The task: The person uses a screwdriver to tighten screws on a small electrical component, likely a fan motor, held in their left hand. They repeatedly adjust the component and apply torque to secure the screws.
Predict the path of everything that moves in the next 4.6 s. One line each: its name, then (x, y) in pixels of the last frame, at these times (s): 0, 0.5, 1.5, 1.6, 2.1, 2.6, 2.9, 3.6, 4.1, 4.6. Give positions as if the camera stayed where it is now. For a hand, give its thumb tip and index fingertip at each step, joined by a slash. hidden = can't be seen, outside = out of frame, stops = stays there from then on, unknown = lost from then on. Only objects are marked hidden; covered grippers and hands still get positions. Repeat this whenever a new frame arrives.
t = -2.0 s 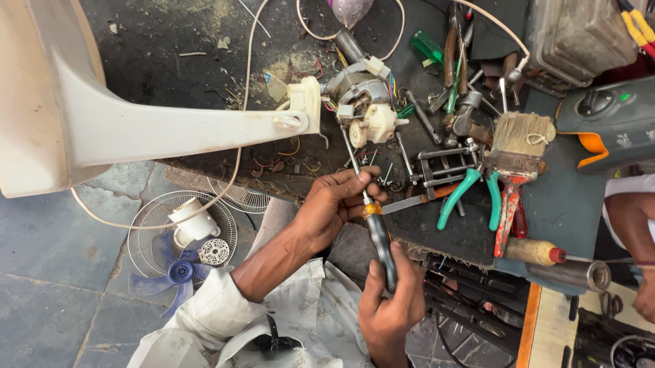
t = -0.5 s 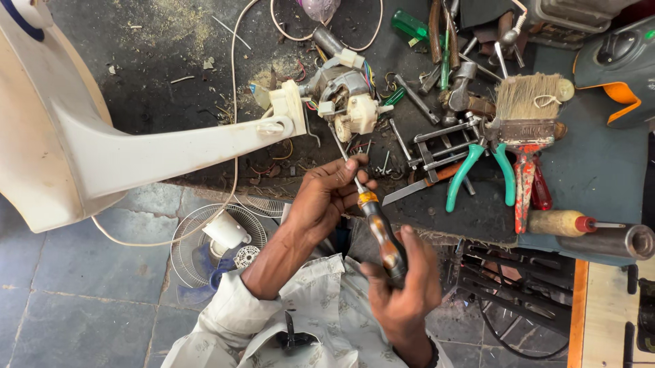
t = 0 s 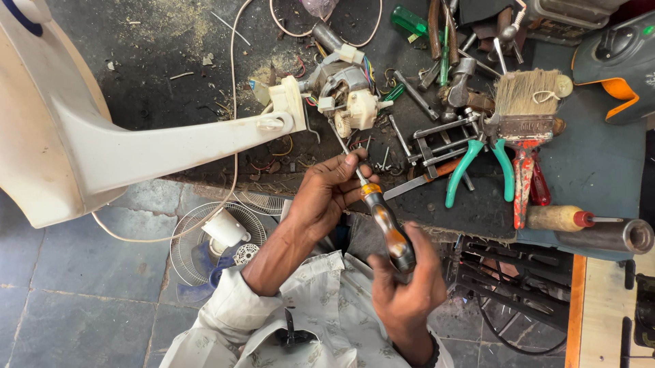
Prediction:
black and amber handled screwdriver: (369, 191) (372, 191) (371, 193) (374, 191) (372, 191) (374, 188) (367, 193) (474, 169) (425, 117) (428, 119)
left hand: (348, 158)/(364, 158) (350, 158)/(366, 157) (345, 156)/(361, 149) (347, 154)/(362, 153) (344, 152)/(362, 153) (344, 151)/(361, 147) (345, 152)/(359, 145) (316, 127)/(339, 132) (322, 128)/(333, 133) (338, 137)/(344, 147)
right hand: (370, 250)/(409, 229) (373, 241)/(405, 224) (380, 233)/(400, 222) (383, 229)/(388, 225) (376, 236)/(384, 233) (384, 235)/(380, 228) (368, 238)/(395, 225) (477, 214)/(474, 219) (425, 154)/(425, 147) (423, 156)/(425, 149)

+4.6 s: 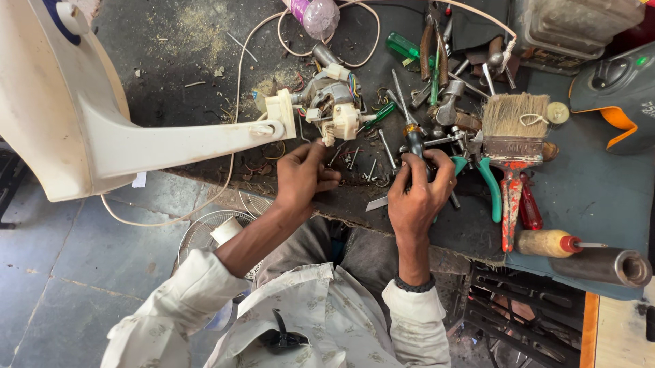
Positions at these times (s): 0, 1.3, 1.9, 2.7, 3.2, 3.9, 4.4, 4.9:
black and amber handled screwdriver: (411, 129) (389, 130) (375, 138) (356, 148) stops
fan motor stator with white gearbox: (339, 109) (339, 109) (335, 94) (335, 89) (340, 86) (343, 83) (343, 83) (344, 88)
left hand: (325, 143)/(333, 154) (307, 61)/(304, 46) (306, 62)/(312, 55) (305, 83)/(303, 51) (303, 125)/(295, 59) (307, 126)/(294, 59) (301, 99)/(296, 57) (297, 97)/(294, 57)
right hand: (406, 164)/(406, 156) (371, 154)/(392, 136) (304, 94)/(353, 61) (311, 82)/(329, 70) (301, 89)/(350, 64) (306, 84)/(352, 59) (310, 86)/(351, 51) (315, 90)/(353, 57)

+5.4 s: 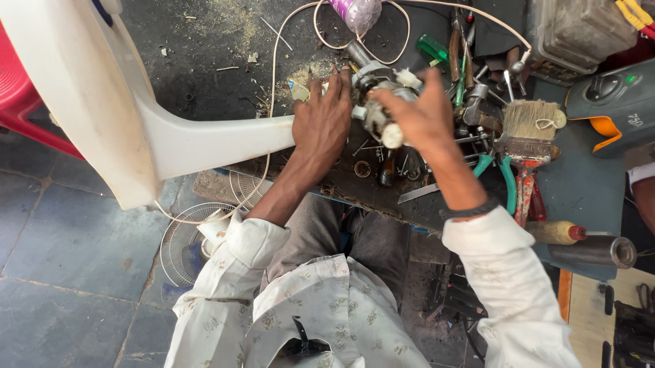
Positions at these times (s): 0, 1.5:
fan motor stator with white gearbox: (391, 110) (509, 214)
left hand: (336, 105)/(342, 67) (483, 263)/(506, 153)
right hand: (376, 94)/(406, 78) (509, 254)/(549, 209)

